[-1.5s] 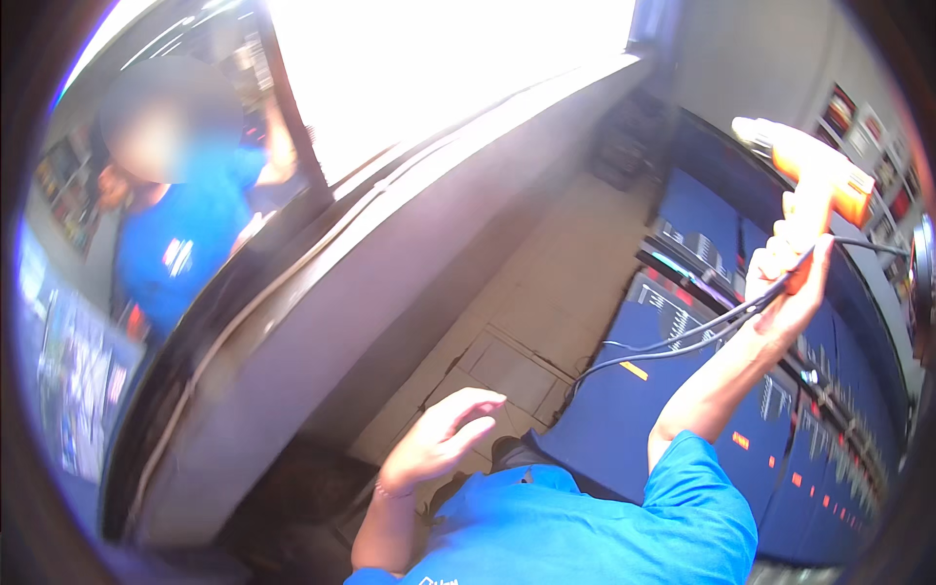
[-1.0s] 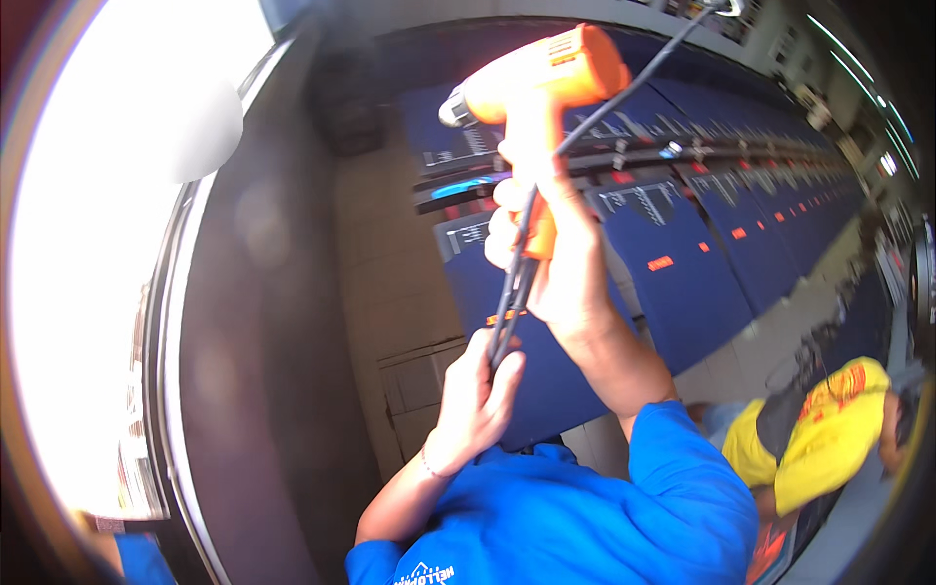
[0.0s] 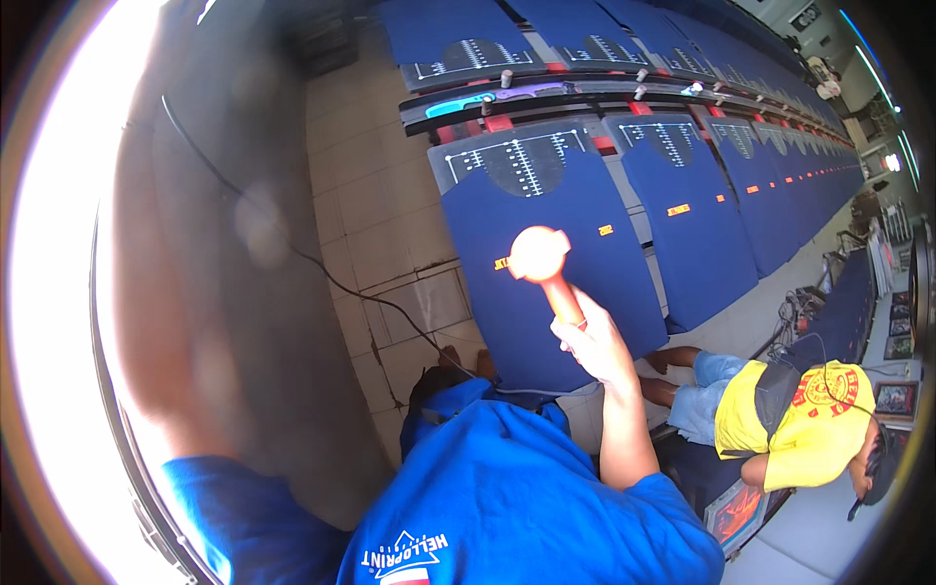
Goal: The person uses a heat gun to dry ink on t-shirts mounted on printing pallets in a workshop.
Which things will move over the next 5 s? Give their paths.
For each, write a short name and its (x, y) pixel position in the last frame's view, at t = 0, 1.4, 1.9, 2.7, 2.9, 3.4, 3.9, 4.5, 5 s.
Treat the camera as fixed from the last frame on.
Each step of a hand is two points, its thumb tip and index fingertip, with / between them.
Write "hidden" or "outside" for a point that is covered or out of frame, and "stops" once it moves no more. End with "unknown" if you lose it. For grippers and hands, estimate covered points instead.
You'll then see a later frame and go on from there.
orange heat gun: (544, 263) (524, 258) (520, 254) (523, 249) (523, 252) (520, 267) (522, 270) (530, 267) (538, 266)
dark power cord with white plug: (292, 249) (417, 166) (422, 153) (420, 156) (417, 165) (386, 188) (378, 195) (382, 197) (383, 201)
left hand: (234, 36)/(222, 49) (382, 226)/(354, 218) (384, 219)/(361, 208) (385, 217)/(363, 197) (382, 225)/(360, 206) (355, 254)/(333, 233) (345, 264)/(324, 243) stops
right hand: (557, 323)/(556, 289) (541, 308)/(533, 297) (537, 302)/(529, 293) (539, 300)/(531, 289) (537, 303)/(531, 293) (533, 316)/(528, 304) (540, 318)/(534, 308) (547, 314)/(541, 306) (550, 312)/(545, 307)

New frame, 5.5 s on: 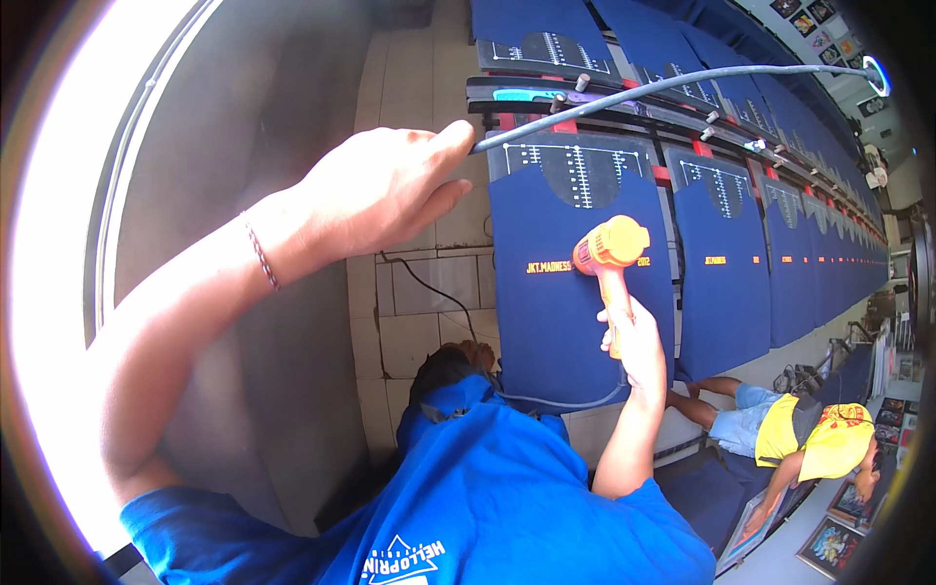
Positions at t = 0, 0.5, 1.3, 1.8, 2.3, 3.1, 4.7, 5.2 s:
orange heat gun: (610, 256) (600, 258) (580, 263) (657, 329) (754, 345) (754, 253) (759, 255) (762, 258)
dark power cord with white plug: (524, 130) (537, 133) (748, 164) (655, 210) (584, 191) (602, 224) (577, 235) (577, 235)
left hand: (456, 187)/(442, 160) (455, 202)/(442, 168) (643, 217)/(637, 173) (593, 272)/(575, 264) (569, 240)/(559, 242) (593, 259)/(590, 232) (565, 283)/(540, 261) (551, 282)/(526, 262)
right hand: (614, 304)/(605, 297) (604, 306)/(597, 303) (588, 304)/(572, 298) (647, 374)/(639, 352) (741, 392)/(742, 375) (756, 289)/(747, 293) (759, 292)/(752, 299) (764, 292)/(756, 300)

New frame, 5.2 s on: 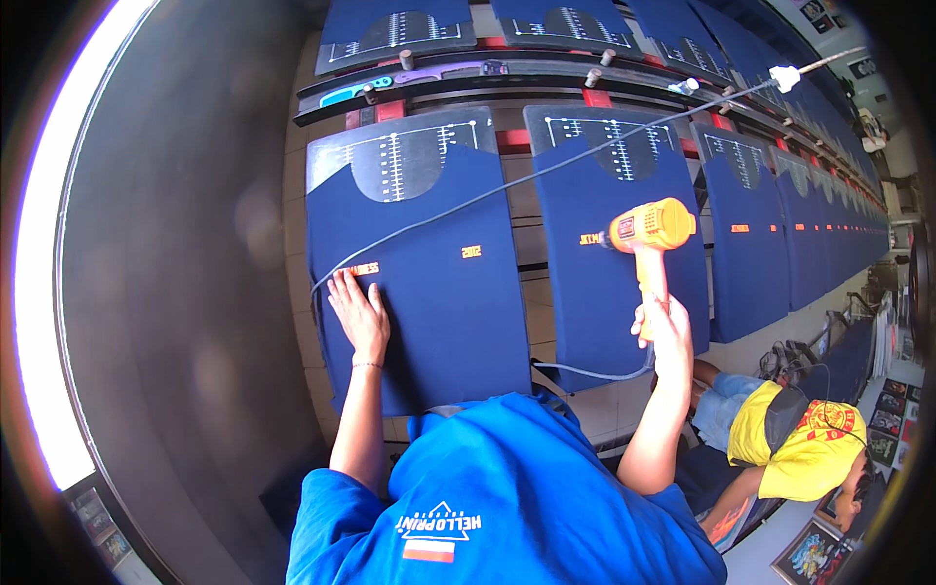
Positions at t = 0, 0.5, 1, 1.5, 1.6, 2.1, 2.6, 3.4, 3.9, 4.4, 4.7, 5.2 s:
orange heat gun: (649, 237) (650, 236) (652, 249) (606, 260) (611, 273) (634, 428) (531, 569) outside stops
dark power cord with white plug: (388, 238) (388, 238) (455, 196) (210, 270) (194, 273) (468, 325) (530, 361) (643, 447) (684, 431) (685, 439) stops
left hand: (372, 287)/(342, 271) (405, 260)/(386, 234) (425, 220)/(416, 223) (259, 357)/(258, 356) (284, 373)/(285, 373) (430, 381)/(416, 378) (485, 410)/(472, 402) (602, 462)/(594, 459) (654, 451)/(653, 441) (662, 461)/(653, 448) stops
right hand: (649, 290)/(641, 300) (640, 284)/(636, 294) (644, 294)/(637, 301) (587, 311)/(580, 312) (583, 326)/(578, 319) (591, 450)/(593, 441) (504, 564)/(505, 557) (487, 579)/(485, 571) (496, 581)/(491, 571) stops

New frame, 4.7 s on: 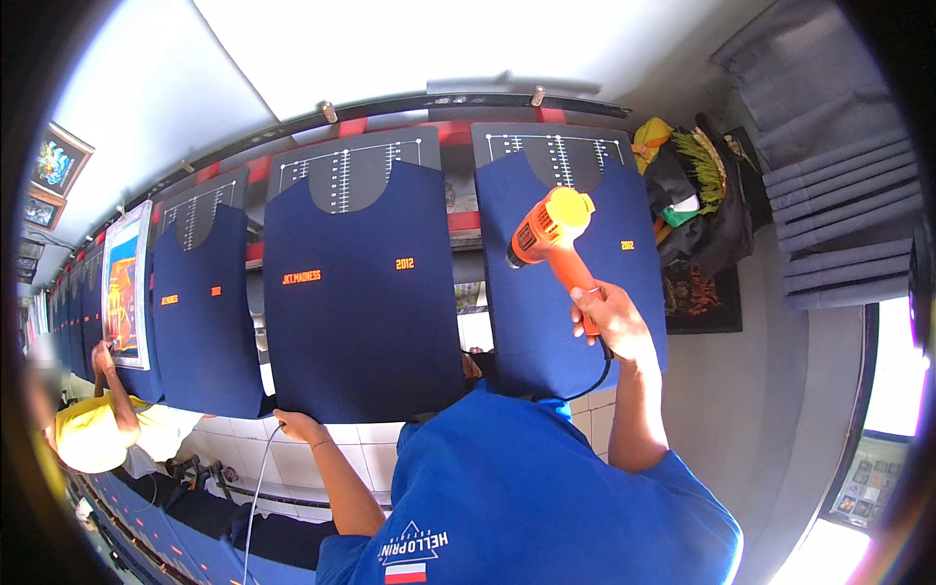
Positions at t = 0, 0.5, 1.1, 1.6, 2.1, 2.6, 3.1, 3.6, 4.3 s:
orange heat gun: (553, 235) (564, 233) (577, 234) (581, 237) (592, 237) (602, 238) (591, 241) (547, 241) (327, 295)
dark power cord with white plug: (266, 450) (267, 452) (267, 453) (267, 453) (266, 452) (265, 453) (263, 450) (279, 499) (199, 442)
left hand: (272, 409)/(289, 406) (272, 409)/(289, 409) (272, 409)/(288, 408) (272, 410)/(287, 408) (272, 410)/(288, 407) (271, 409)/(288, 407) (272, 406)/(288, 404) (292, 463)/(313, 455) (207, 412)/(226, 411)
right hand: (569, 289)/(569, 298) (573, 292)/(573, 299) (587, 292)/(587, 300) (590, 293)/(588, 303) (601, 294)/(600, 304) (603, 297)/(601, 303) (597, 297)/(594, 308) (567, 301)/(559, 306) (336, 364)/(358, 354)

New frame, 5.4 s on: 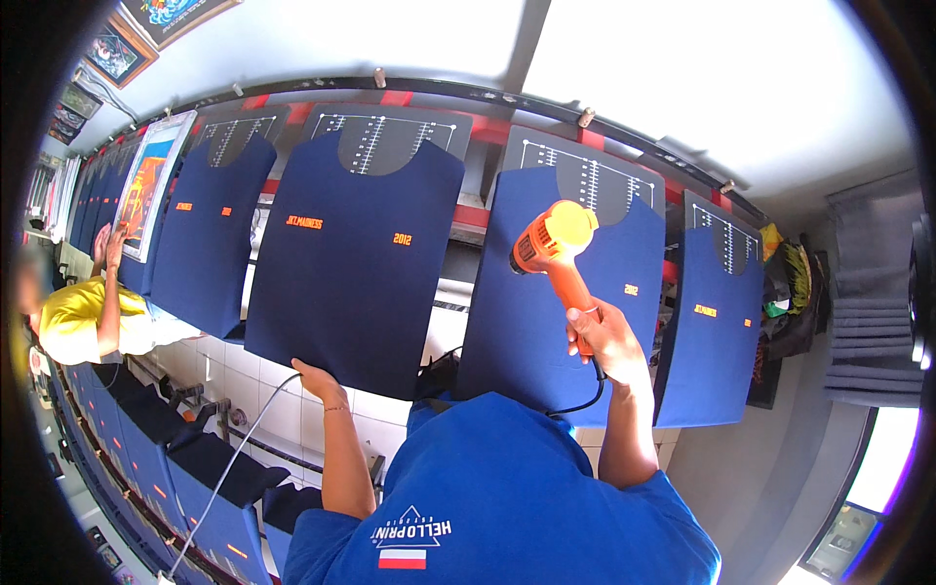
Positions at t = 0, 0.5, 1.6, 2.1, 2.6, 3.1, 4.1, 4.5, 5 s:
orange heat gun: (554, 249) (559, 243) (570, 248) (578, 253) (586, 257) (596, 258) (458, 294) (283, 265) (238, 196)
dark power cord with white plug: (272, 399) (273, 402) (272, 399) (272, 399) (271, 397) (272, 397) (256, 431) (190, 422) (170, 358)
left hand: (293, 360)/(311, 353) (292, 360)/(310, 356) (292, 359)/(311, 356) (291, 360)/(311, 356) (291, 360)/(311, 357) (291, 358)/(311, 354) (281, 387)/(285, 381) (200, 374)/(208, 370) (189, 319)/(199, 327)
right hand: (570, 307)/(569, 320) (572, 303)/(571, 317) (578, 310)/(577, 319) (590, 313)/(588, 319) (596, 317)/(594, 325) (602, 320)/(599, 329) (467, 373)/(469, 362) (289, 334)/(304, 329) (241, 244)/(259, 258)

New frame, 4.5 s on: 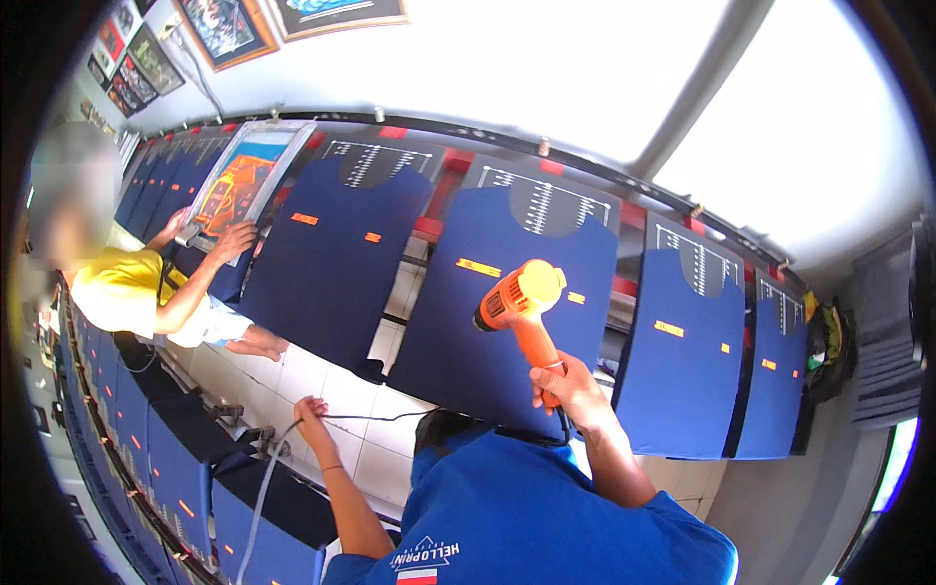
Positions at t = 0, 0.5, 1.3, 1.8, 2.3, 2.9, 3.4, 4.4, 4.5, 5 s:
orange heat gun: (524, 304) (477, 225) (471, 228) (473, 226) (484, 231) (494, 234) (499, 239) (517, 245) (518, 248) (525, 252)
dark power cord with white plug: (278, 448) (253, 371) (269, 362) (272, 366) (269, 367) (269, 367) (268, 366) (267, 364) (265, 363) (259, 365)
left hand: (303, 398)/(312, 395) (290, 335)/(297, 346) (296, 325)/(316, 328) (297, 324)/(316, 329) (297, 325)/(316, 331) (296, 324)/(315, 330) (296, 324)/(315, 330) (294, 323)/(315, 329) (295, 321)/(317, 330) (292, 319)/(314, 340)
right hand: (530, 369)/(530, 367) (488, 275)/(494, 293) (481, 274)/(486, 288) (477, 275)/(483, 289) (486, 280)/(493, 292) (497, 283)/(499, 295) (506, 287)/(510, 300) (517, 295)/(520, 309) (520, 296)/(522, 311) (521, 303)/(522, 317)

